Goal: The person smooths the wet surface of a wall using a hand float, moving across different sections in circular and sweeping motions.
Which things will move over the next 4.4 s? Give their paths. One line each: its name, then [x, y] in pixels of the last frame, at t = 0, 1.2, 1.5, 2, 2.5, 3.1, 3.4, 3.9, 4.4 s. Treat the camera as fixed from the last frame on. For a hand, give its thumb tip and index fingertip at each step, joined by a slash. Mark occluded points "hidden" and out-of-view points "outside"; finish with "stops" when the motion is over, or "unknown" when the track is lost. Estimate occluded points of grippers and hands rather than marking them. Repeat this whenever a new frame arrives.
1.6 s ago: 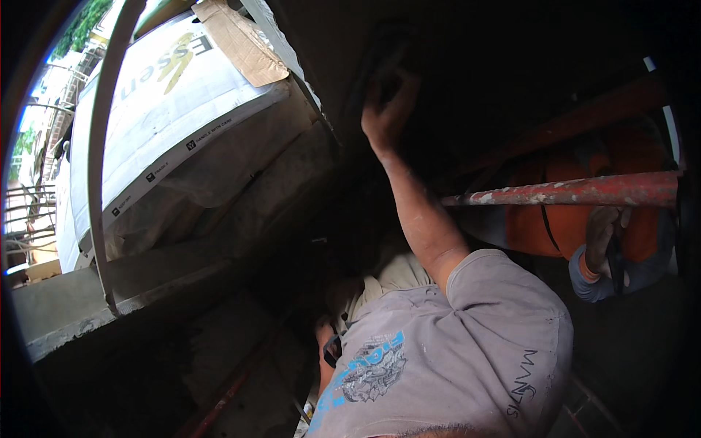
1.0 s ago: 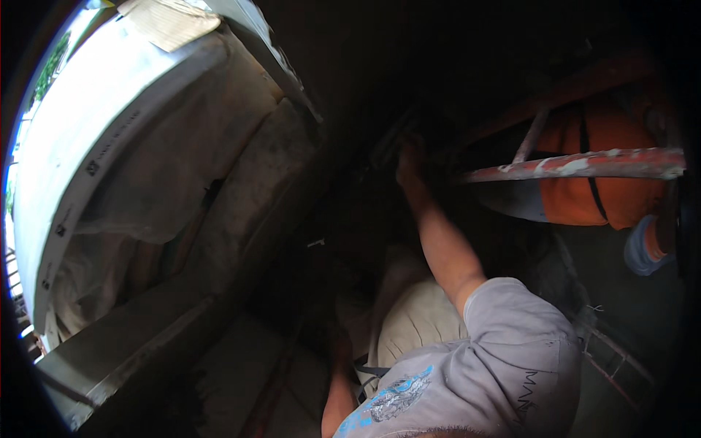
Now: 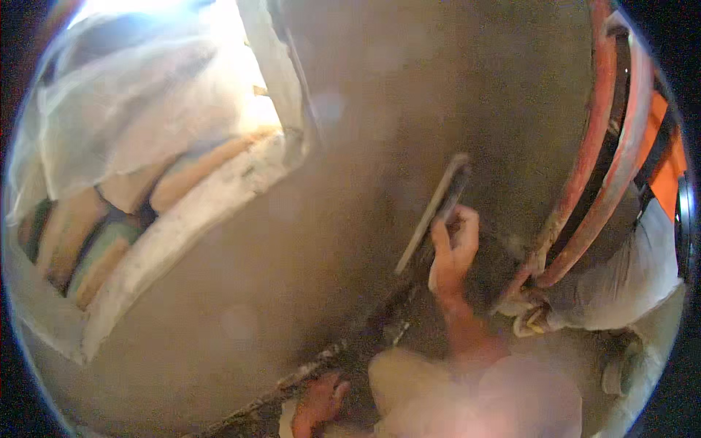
dark rectangular hand float: [435, 214] [424, 87] [418, 59] [400, 31] [428, 45] [443, 56] [444, 66] [392, 45] [456, 164]
left hand: [345, 386]/[336, 375] [331, 394]/[319, 384] [342, 387]/[334, 374] [347, 388]/[340, 377] [344, 389]/[336, 384] [344, 388]/[333, 381] [345, 386]/[337, 386] stops
right hand: [433, 223]/[448, 209] [423, 75]/[443, 69] [420, 53]/[442, 48] [399, 21]/[420, 17] [428, 39]/[450, 33] [439, 43]/[457, 44] [442, 55]/[462, 57] [384, 23]/[416, 16] [456, 157]/[468, 158]

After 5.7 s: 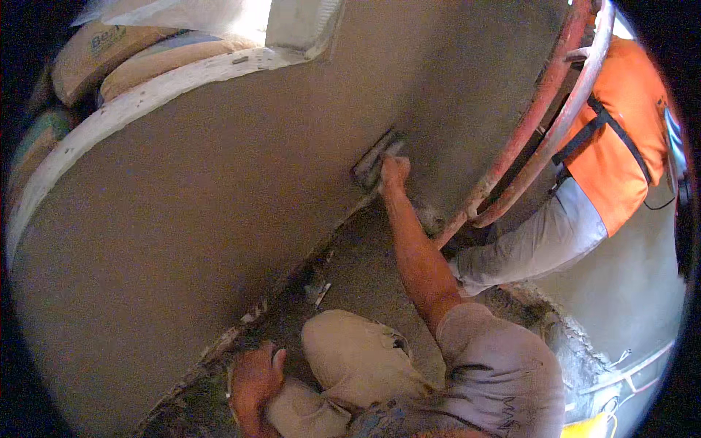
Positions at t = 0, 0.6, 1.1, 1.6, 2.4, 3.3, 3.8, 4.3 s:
dark rectangular hand float: [378, 159] [344, 85] [365, 183] [318, 108] [328, 139] [314, 177] [329, 186] [277, 168]
left hand: [284, 354]/[271, 354] [267, 356]/[255, 357] [279, 354]/[266, 355] [271, 357]/[258, 359] [272, 363]/[259, 364] [243, 405]/[226, 402] [258, 372]/[243, 373] [261, 371]/[241, 372]
right hand: [384, 152]/[390, 155] [339, 83]/[362, 77] [368, 178]/[377, 181] [323, 94]/[347, 89] [325, 144]/[347, 135] [310, 184]/[329, 175] [329, 183]/[343, 182] [279, 191]/[297, 175]

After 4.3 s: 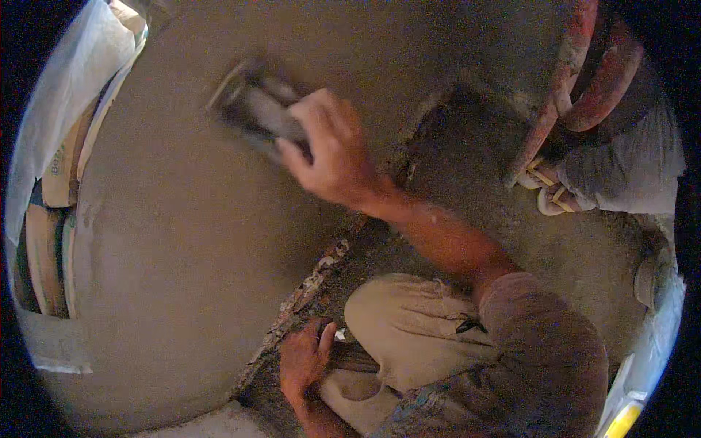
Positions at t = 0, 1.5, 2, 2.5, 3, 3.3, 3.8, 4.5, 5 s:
dark rectangular hand float: [268, 115] [377, 35] [322, 123] [354, 125] [383, 115] [403, 110] [329, 167] [342, 195] [457, 98]
right hand: [289, 136]/[297, 110] [377, 30]/[398, 14] [331, 145]/[342, 127] [357, 142]/[371, 125] [377, 121]/[393, 109] [397, 114]/[414, 107] [337, 185]/[343, 167] [345, 204]/[350, 190] [459, 102]/[466, 98]

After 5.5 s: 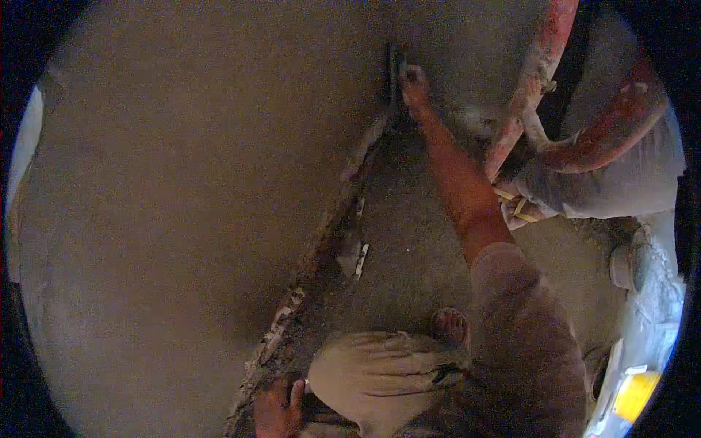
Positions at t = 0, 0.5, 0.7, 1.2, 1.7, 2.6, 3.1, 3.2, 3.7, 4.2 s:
dark rectangular hand float: [399, 85] [343, 144] [311, 195] [378, 92] [337, 120] [324, 119] [354, 137] [358, 123] [286, 238] [366, 77]
left hand: [295, 397]/[277, 382] [290, 390]/[277, 378] [289, 394]/[274, 383] [295, 386]/[280, 381] [293, 389]/[283, 379] [288, 393]/[278, 388] [295, 399]/[283, 391] [289, 399]/[277, 393] [295, 392]/[285, 386] [297, 382]/[286, 378]
right hand: [402, 72]/[406, 67] [347, 149]/[353, 140] [318, 200]/[323, 185] [378, 89]/[381, 77] [340, 123]/[346, 113] [327, 122]/[332, 113] [356, 139]/[364, 128] [360, 120]/[366, 113] [299, 241]/[303, 224] [366, 72]/[370, 68]

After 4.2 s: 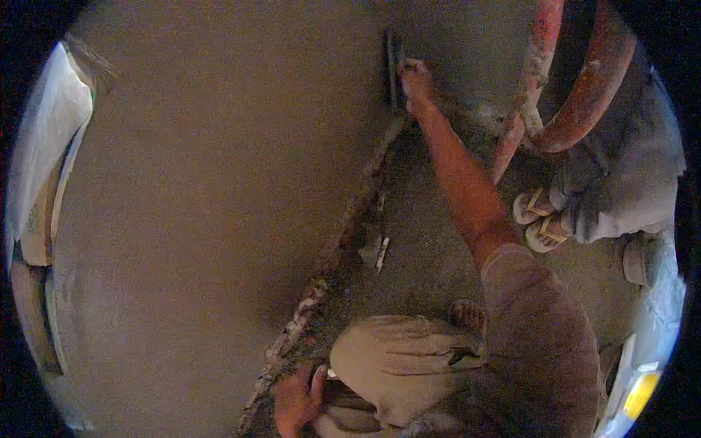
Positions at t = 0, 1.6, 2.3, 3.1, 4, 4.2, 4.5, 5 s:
dark rectangular hand float: [395, 72] [356, 62] [272, 153] [212, 182] [223, 138] [363, 63] [357, 60] [219, 257]
left hand: [323, 369]/[312, 365] [323, 364]/[310, 361] [324, 358]/[314, 355] [324, 356]/[314, 356] [325, 363]/[314, 355] [325, 364]/[315, 357] [330, 360]/[314, 351] [329, 369]/[318, 362]
right hand: [395, 67]/[399, 63] [361, 62]/[370, 50] [287, 145]/[295, 118] [239, 180]/[229, 150] [254, 156]/[250, 126] [365, 54]/[374, 51] [357, 53]/[365, 50] [247, 266]/[232, 247]

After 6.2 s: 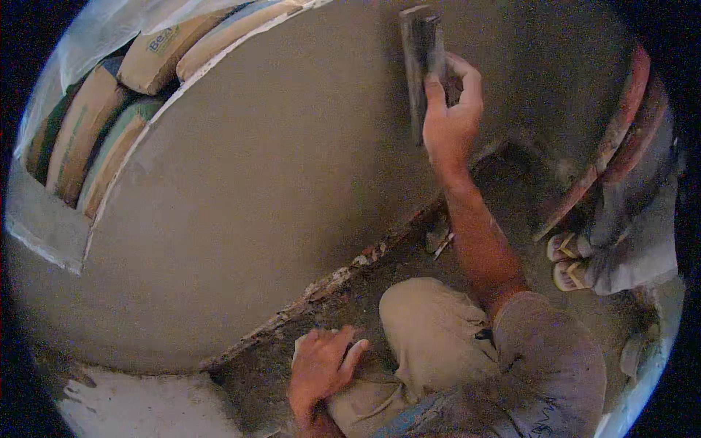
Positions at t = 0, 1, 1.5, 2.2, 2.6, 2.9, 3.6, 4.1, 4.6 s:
dark rectangular hand float: [424, 73] [383, 62] [351, 74] [266, 192] [400, 29] [311, 175] [353, 90] [330, 28] [305, 186]
right hand: [427, 77]/[442, 61] [390, 66]/[400, 45] [360, 92]/[373, 63] [304, 198]/[286, 176] [411, 35]/[418, 9] [347, 177]/[337, 156] [389, 100]/[375, 77] [355, 35]/[342, 4] [337, 188]/[320, 172]

